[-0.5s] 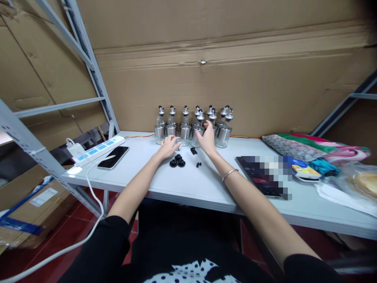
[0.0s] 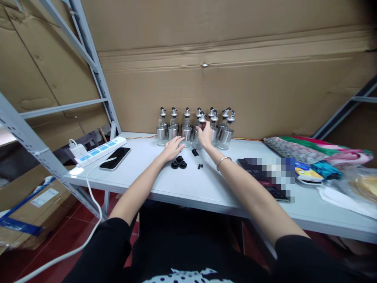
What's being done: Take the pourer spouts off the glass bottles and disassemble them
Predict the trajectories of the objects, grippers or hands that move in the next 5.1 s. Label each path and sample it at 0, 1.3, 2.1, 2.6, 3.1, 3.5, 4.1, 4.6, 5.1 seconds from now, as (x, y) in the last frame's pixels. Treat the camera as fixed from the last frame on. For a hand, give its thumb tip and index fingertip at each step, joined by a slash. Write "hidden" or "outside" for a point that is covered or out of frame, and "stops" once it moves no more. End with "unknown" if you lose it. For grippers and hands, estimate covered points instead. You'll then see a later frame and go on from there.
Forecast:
glass bottle with steel sleeve: (199, 134) (188, 143) (192, 147) (194, 147) (188, 139) (188, 138) (211, 139) (207, 142) (201, 134)
steel pourer spout: (202, 119) (195, 136) (203, 134) (205, 132) (197, 137) (196, 136) (216, 127) (211, 134) (202, 139)
black spout lever cap: (203, 114) (197, 132) (205, 128) (206, 122) (192, 135) (190, 135) hidden hidden hidden
left hand: (183, 145)/(185, 139) (194, 146)/(186, 133) (199, 153)/(192, 137) (199, 157)/(192, 140) (196, 149)/(187, 136) (196, 148)/(185, 132) (191, 143)/(189, 132) (190, 142)/(189, 133) (188, 142)/(187, 134)
right hand: (197, 128)/(200, 124) (188, 142)/(189, 128) (196, 140)/(196, 132) (205, 136)/(198, 133) (192, 134)/(194, 132) (189, 137)/(191, 135) (213, 127)/(212, 125) (209, 134)/(207, 132) (202, 142)/(198, 131)

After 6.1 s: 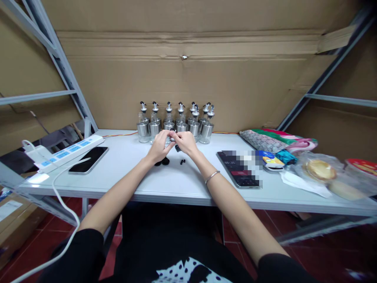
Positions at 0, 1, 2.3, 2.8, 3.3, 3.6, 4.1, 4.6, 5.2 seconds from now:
steel pourer spout: (174, 136) (173, 141) (169, 140) (169, 139) (170, 140) (169, 140) (170, 140) (169, 141) (171, 144)
black spout lever cap: hidden (174, 139) (187, 140) (185, 143) (185, 147) (186, 146) (179, 147) (178, 149) (178, 150)
left hand: (175, 142)/(174, 136) (183, 150)/(175, 143) (174, 142)/(167, 146) (175, 142)/(167, 146) (175, 143)/(166, 146) (175, 143)/(166, 146) (175, 143)/(167, 146) (175, 143)/(167, 146) (175, 144)/(170, 149)
right hand: (169, 131)/(174, 144) (162, 139)/(172, 141) (184, 145)/(185, 147) (186, 143)/(184, 143) (189, 147)/(185, 149) (187, 147)/(184, 148) (183, 147)/(178, 148) (180, 149)/(175, 151) (170, 134)/(177, 142)

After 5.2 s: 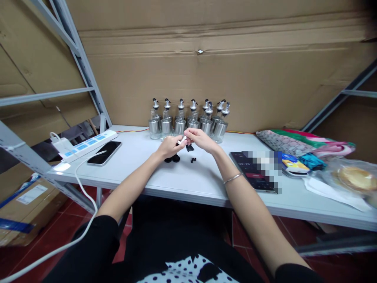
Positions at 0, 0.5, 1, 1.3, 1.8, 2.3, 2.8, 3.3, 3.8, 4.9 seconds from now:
small black spout tip: hidden hidden hidden hidden hidden hidden (190, 149) (192, 156) stops
left hand: (186, 141)/(180, 147) (186, 139)/(184, 139) (185, 136)/(182, 140) (187, 136)/(182, 143) (186, 138)/(183, 145) (187, 141)/(185, 145) (183, 136)/(182, 140) stops
right hand: (182, 131)/(188, 139) (184, 130)/(192, 139) (186, 135)/(184, 137) (187, 138)/(183, 139) (187, 136)/(186, 143) (189, 135)/(193, 145) (189, 147)/(190, 153) (193, 156)/(193, 159) (189, 156)/(196, 161) (190, 158)/(194, 160)

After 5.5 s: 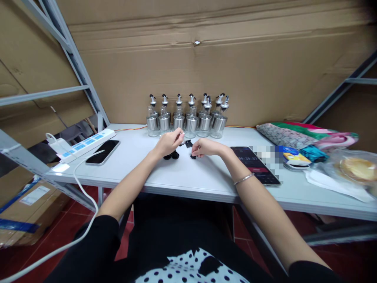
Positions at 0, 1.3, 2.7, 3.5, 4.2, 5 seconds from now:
steel pourer spout: (181, 137) (186, 132) (189, 134) (181, 130) (179, 133) (179, 133)
left hand: (182, 135)/(181, 138) (190, 140)/(188, 129) (187, 137)/(181, 139) (179, 124)/(173, 133) (181, 123)/(171, 135) (181, 123)/(169, 136)
right hand: (193, 156)/(194, 157) (188, 129)/(192, 138) (190, 125)/(197, 139) (184, 128)/(184, 141) (182, 137)/(185, 138) (186, 136)/(184, 137)

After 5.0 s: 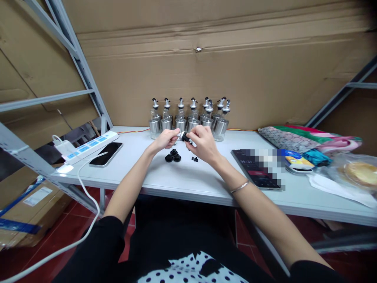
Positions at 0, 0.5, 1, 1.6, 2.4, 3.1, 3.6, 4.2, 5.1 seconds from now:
steel pourer spout: (181, 136) (188, 137) (188, 137) (184, 132) (175, 139) (174, 142) stops
black ribbed stopper: (185, 138) (195, 137) (193, 138) (185, 132) (187, 135) (181, 152) stops
steel pourer spout: (209, 108) (209, 108) (209, 108) (209, 108) (209, 108) (209, 108) (209, 108) (209, 108) (230, 96)
left hand: (183, 126)/(171, 139) (185, 140)/(182, 144) (186, 141)/(183, 141) (178, 130)/(174, 141) (174, 137)/(173, 139) (172, 143)/(177, 140) (170, 143)/(176, 140) (169, 135)/(170, 131) (178, 133)/(177, 126)
right hand: (188, 139)/(186, 140) (195, 133)/(195, 134) (191, 131)/(193, 135) (189, 136)/(190, 134) (189, 139)/(186, 135) (186, 152)/(176, 149) (182, 154)/(173, 152) (194, 129)/(191, 130) (214, 101)/(219, 88)

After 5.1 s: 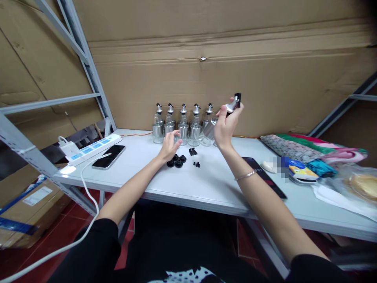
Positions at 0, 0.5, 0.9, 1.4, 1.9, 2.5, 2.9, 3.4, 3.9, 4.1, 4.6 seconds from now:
glass bottle with steel sleeve: (211, 130) (195, 156) (194, 160) (195, 160) (211, 149) (216, 145) (212, 140) (209, 132) stops
steel pourer spout: (233, 105) (203, 130) (199, 137) (209, 131) (245, 107) (226, 119) (215, 128) (205, 134) (187, 141) (182, 143) (185, 148)
left hand: (181, 138)/(180, 131) (199, 172)/(198, 162) (199, 173)/(198, 160) (200, 174)/(196, 163) (194, 155)/(194, 144) (171, 134)/(170, 131) (168, 136)/(166, 134) (173, 139)/(171, 135) (190, 150)/(188, 144) (186, 148)/(183, 148) (188, 154)/(184, 152)
right hand: (217, 109)/(222, 97) (198, 136)/(191, 126) (195, 144)/(190, 135) (206, 135)/(195, 127) (242, 116)/(228, 101) (218, 120)/(222, 113) (213, 129)/(207, 125) (202, 137)/(201, 136) (186, 138)/(193, 148) (183, 145)/(183, 140) (182, 149)/(182, 141)

